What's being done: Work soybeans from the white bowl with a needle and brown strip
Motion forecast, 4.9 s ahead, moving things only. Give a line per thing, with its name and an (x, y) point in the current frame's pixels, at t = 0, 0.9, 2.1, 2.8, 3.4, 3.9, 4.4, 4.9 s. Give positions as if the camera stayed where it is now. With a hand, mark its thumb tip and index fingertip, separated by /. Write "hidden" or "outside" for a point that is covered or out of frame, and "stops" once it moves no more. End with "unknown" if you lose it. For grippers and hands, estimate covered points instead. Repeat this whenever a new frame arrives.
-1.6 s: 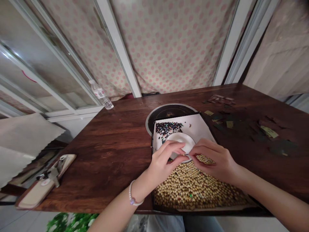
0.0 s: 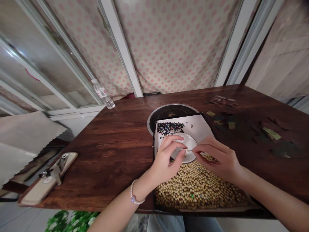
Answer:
right hand: (198, 153)/(194, 156) (194, 154)/(193, 158) (196, 152)/(189, 151) (194, 153)/(191, 154) (195, 152)/(192, 153) (196, 150)/(193, 150) (197, 152)/(194, 153) (192, 151)/(189, 150)

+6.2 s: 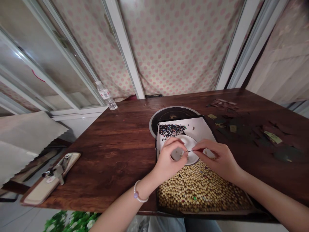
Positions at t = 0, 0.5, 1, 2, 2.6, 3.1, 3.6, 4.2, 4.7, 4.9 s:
thin metal needle: (190, 151) (192, 153) (191, 153) (190, 153) (190, 144) (189, 146) stops
brown strip: hidden hidden hidden hidden (168, 152) (167, 153) (165, 144) (163, 143) (166, 140) (169, 146)
single soybean: (187, 152) (190, 154) (190, 157) (187, 154) (185, 144) (184, 146) stops
left hand: (187, 154)/(189, 154) (190, 154)/(191, 157) (191, 158)/(191, 161) (189, 155)/(190, 157) (170, 166)/(169, 142) (173, 170)/(169, 143) (166, 153)/(166, 140) (161, 142)/(163, 145) (158, 132)/(156, 137) (165, 137)/(162, 141)
right hand: (196, 153)/(194, 153) (196, 154)/(194, 155) (199, 155)/(192, 161) (196, 155)/(193, 156) (197, 146)/(195, 145) (196, 148)/(194, 148) stops

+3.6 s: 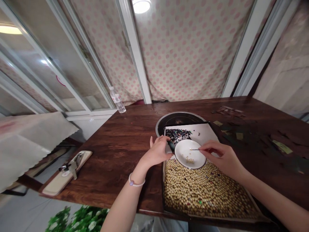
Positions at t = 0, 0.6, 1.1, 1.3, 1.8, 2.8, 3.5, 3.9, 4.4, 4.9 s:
thin metal needle: (195, 150) (195, 150) (195, 150) (195, 151) (194, 154) hidden (181, 148) (183, 148) (183, 152) (183, 158)
brown strip: (172, 147) (170, 145) (174, 142) (177, 148) (184, 141) (179, 156) stops
single soybean: (190, 150) (190, 150) (191, 150) (191, 151) (190, 155) hidden (178, 150) (179, 148) (179, 152) (179, 159)
left hand: (172, 156)/(172, 142) (168, 144)/(170, 147) (166, 134)/(165, 139) (172, 139)/(170, 143) (178, 140)/(176, 143) (181, 172)/(179, 139) (183, 169)/(181, 140) stops
right hand: (202, 152)/(200, 152) (202, 152)/(200, 152) (202, 152)/(200, 153) (202, 152)/(200, 152) (200, 154)/(198, 155) (177, 151)/(177, 152) (185, 150)/(185, 152) (188, 151)/(185, 153) (188, 153)/(185, 155) (188, 156)/(184, 158)

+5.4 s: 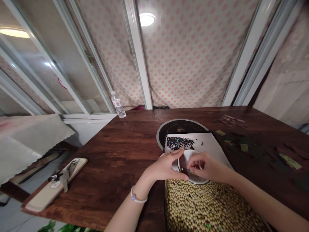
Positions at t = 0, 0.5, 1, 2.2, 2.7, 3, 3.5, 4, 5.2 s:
thin metal needle: (186, 168) (186, 166) (185, 163) (188, 168) (187, 164) (187, 164) (187, 165) (188, 165) (189, 162)
single soybean: (182, 168) (182, 166) (182, 163) (184, 169) (183, 164) (183, 164) (183, 165) (184, 165) (186, 163)

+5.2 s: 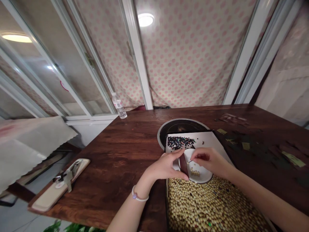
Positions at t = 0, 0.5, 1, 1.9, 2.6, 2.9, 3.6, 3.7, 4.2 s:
thin metal needle: (189, 161) (188, 161) (188, 158) (185, 162) stops
single soybean: (187, 162) (187, 162) (186, 157) (183, 162) (181, 163) (182, 163) (183, 162) (182, 165) (181, 165)
right hand: (194, 160)/(191, 163) (194, 160)/(190, 164) (193, 159)/(190, 161) (190, 161)/(186, 164) (188, 161)/(185, 165) (190, 160)/(185, 165) (189, 160)/(185, 165) (189, 161)/(185, 166) (191, 161)/(188, 165)

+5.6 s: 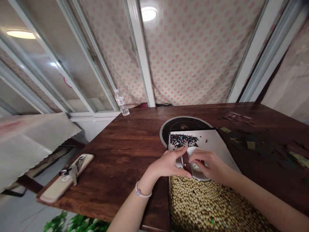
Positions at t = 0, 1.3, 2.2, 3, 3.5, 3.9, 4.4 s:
thin metal needle: (188, 163) (191, 164) (189, 154) (188, 159) (189, 153) (188, 154) (189, 156)
single soybean: (185, 165) (188, 166) (186, 154) (185, 160) (187, 153) (185, 155) (185, 156)
right hand: (195, 160)/(191, 166) (197, 160)/(192, 166) (196, 155)/(190, 158) (197, 155)/(190, 160) (197, 153)/(191, 157) (195, 154)/(189, 156) (194, 157)/(191, 159)

